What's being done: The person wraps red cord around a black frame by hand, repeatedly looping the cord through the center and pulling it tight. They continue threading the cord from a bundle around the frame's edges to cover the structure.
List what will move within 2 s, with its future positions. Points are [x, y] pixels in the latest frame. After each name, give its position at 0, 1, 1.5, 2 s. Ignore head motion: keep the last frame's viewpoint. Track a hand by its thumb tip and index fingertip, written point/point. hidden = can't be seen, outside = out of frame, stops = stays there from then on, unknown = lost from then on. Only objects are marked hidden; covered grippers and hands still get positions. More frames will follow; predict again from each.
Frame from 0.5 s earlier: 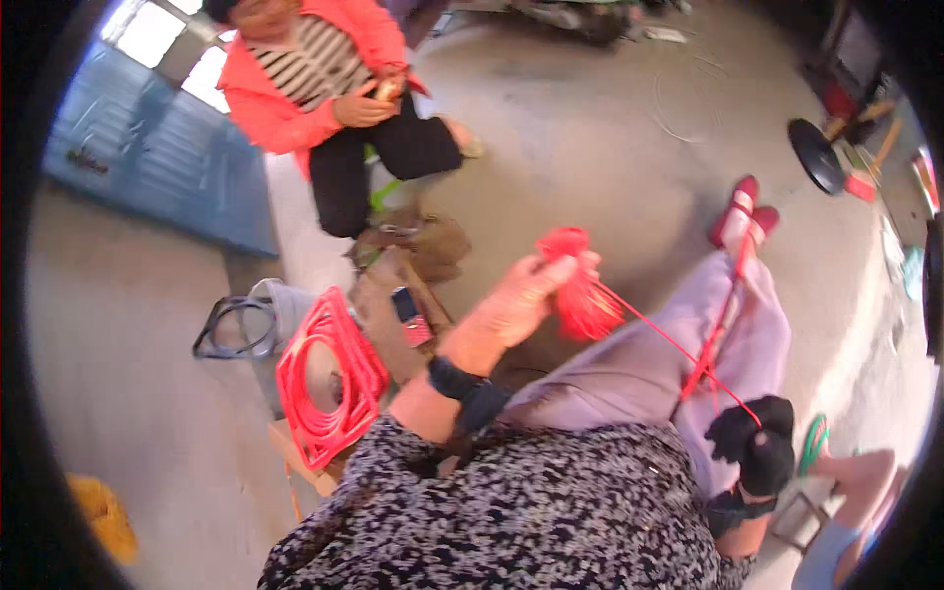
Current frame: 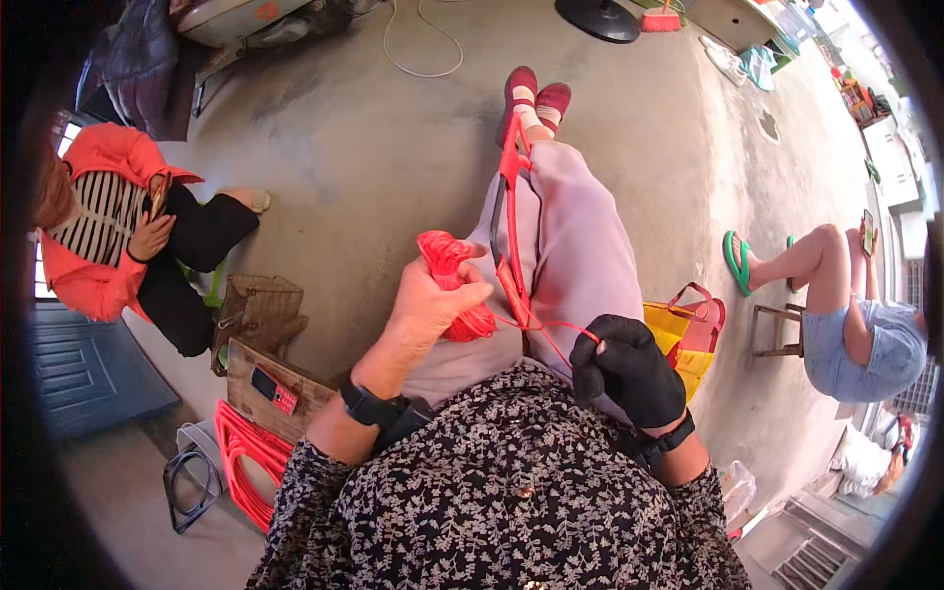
bundle of red cord: [457, 286] [458, 260] [442, 205] [578, 213]
left hand: [487, 289]/[477, 255] [483, 255]/[473, 232] [430, 225]/[426, 196] [508, 239]/[507, 220]
right hand: [597, 348]/[573, 354] [608, 347]/[612, 347] [530, 237]/[535, 220] [601, 210]/[585, 190]

